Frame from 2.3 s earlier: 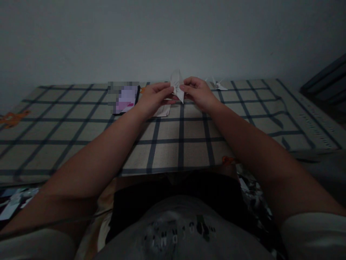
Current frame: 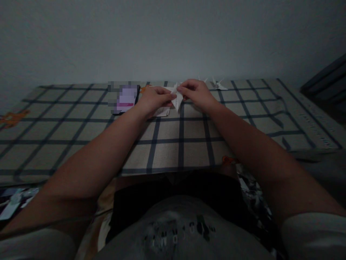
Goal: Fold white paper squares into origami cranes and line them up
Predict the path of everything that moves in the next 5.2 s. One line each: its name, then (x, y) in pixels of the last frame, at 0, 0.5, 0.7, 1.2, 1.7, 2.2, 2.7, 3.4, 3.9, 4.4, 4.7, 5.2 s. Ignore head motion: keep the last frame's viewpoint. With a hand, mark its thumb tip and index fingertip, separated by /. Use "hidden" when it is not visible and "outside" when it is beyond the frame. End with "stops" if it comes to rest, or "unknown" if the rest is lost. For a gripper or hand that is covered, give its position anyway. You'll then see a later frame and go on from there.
partly folded white paper crane: (177, 97) (178, 99) (178, 99) (178, 99) (179, 100) (178, 98) (178, 97) (179, 97) (176, 90) stops
left hand: (177, 96)/(173, 97) (179, 99)/(172, 100) (178, 99)/(172, 100) (178, 100)/(173, 102) (179, 101)/(174, 102) (177, 100)/(174, 101) (177, 93)/(175, 99) (178, 95)/(176, 100) (173, 87)/(173, 91) (175, 89)/(174, 92) (177, 88)/(172, 91) (176, 93)/(170, 82)
right hand: (174, 89)/(178, 91) (177, 89)/(179, 90) (177, 87)/(179, 89) (175, 85)/(178, 90) (175, 83)/(179, 90) (176, 82)/(178, 90) (178, 83)/(181, 90) (174, 84)/(182, 89) (173, 87)/(175, 91) (173, 87)/(178, 91) (172, 89)/(178, 88) (172, 90)/(177, 92)

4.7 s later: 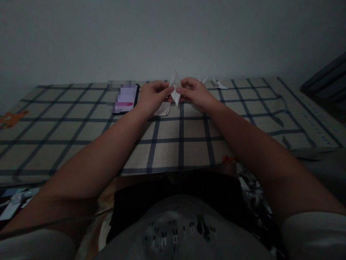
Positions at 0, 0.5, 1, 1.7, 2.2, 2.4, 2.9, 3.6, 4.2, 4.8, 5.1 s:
partly folded white paper crane: (175, 89) (176, 91) (178, 90) (178, 89) (180, 86) (181, 86) (182, 83) (178, 91) (175, 90) (175, 92) (173, 92)
left hand: (176, 87)/(172, 90) (175, 92)/(170, 81) (175, 94)/(171, 79) (177, 96)/(173, 79) (178, 96)/(175, 80) (179, 97)/(175, 80) (180, 96)/(178, 82) (177, 91)/(176, 84) (173, 90)/(170, 84) (175, 90)/(172, 84) (174, 89)/(172, 93)
right hand: (172, 88)/(178, 88) (171, 89)/(177, 91) (176, 88)/(182, 90) (176, 89)/(183, 90) (177, 85)/(185, 87) (177, 85)/(185, 87) (177, 80)/(188, 85) (173, 90)/(183, 91) (175, 87)/(181, 82) (175, 92)/(181, 84) (174, 91)/(178, 90)

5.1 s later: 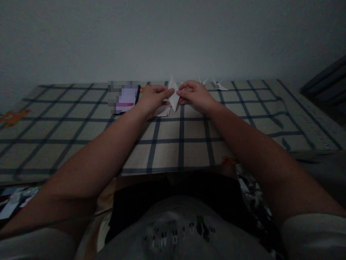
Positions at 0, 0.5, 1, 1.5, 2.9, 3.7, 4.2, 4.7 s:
partly folded white paper crane: (174, 93) (174, 97) (174, 100) (174, 104) (176, 92) (176, 86) (178, 86) (174, 86)
left hand: (174, 90)/(173, 94) (174, 89)/(173, 93) (173, 89)/(173, 92) (174, 89)/(172, 93) (179, 94)/(176, 98) (182, 98)/(176, 101) (182, 95)/(179, 95) (173, 88)/(170, 93)
right hand: (175, 92)/(179, 91) (173, 94)/(178, 98) (174, 97)/(180, 98) (173, 99)/(177, 101) (176, 90)/(182, 93) (172, 89)/(183, 96) (176, 89)/(185, 95) (171, 96)/(179, 102)

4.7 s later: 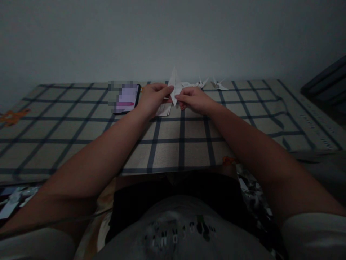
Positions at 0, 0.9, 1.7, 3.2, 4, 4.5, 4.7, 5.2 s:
partly folded white paper crane: (175, 86) (170, 82) (169, 87) (178, 101) (176, 93) stops
left hand: (173, 88)/(171, 92) (173, 90)/(167, 91) (176, 89)/(172, 92) (181, 102)/(177, 107) (177, 95)/(175, 98) (173, 93)/(175, 95) (174, 93)/(175, 94) (176, 96)/(175, 98)
right hand: (172, 95)/(180, 102) (173, 97)/(178, 102) (174, 102)/(181, 105) (174, 84)/(183, 97) (178, 80)/(179, 89) (174, 99)/(171, 93) (176, 97)/(174, 94) (178, 100)/(177, 97)

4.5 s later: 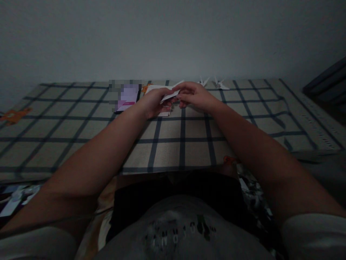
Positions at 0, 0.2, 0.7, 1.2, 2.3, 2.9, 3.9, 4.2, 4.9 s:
right hand: (175, 99)/(171, 92) (176, 96)/(175, 93) (178, 100)/(177, 97) (179, 99)/(178, 96) (179, 93)/(182, 93) (178, 93)/(180, 89) (179, 91)/(182, 93) stops

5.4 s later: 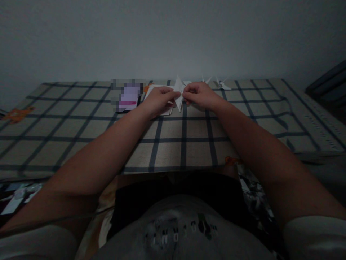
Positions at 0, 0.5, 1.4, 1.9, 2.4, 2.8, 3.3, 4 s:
partly folded white paper crane: (179, 93) (177, 90) (176, 89) (177, 90) (176, 89) (175, 88) (174, 86) (172, 84)
left hand: (180, 96)/(177, 97) (179, 92)/(177, 95) (180, 92)/(177, 94) (180, 93)/(179, 94) (178, 90)/(177, 92) (179, 91)/(177, 92) (177, 89)/(175, 90) (177, 86)/(171, 90)
right hand: (180, 95)/(184, 98) (177, 97)/(182, 102) (178, 98)/(182, 103) (178, 100)/(182, 104) stops

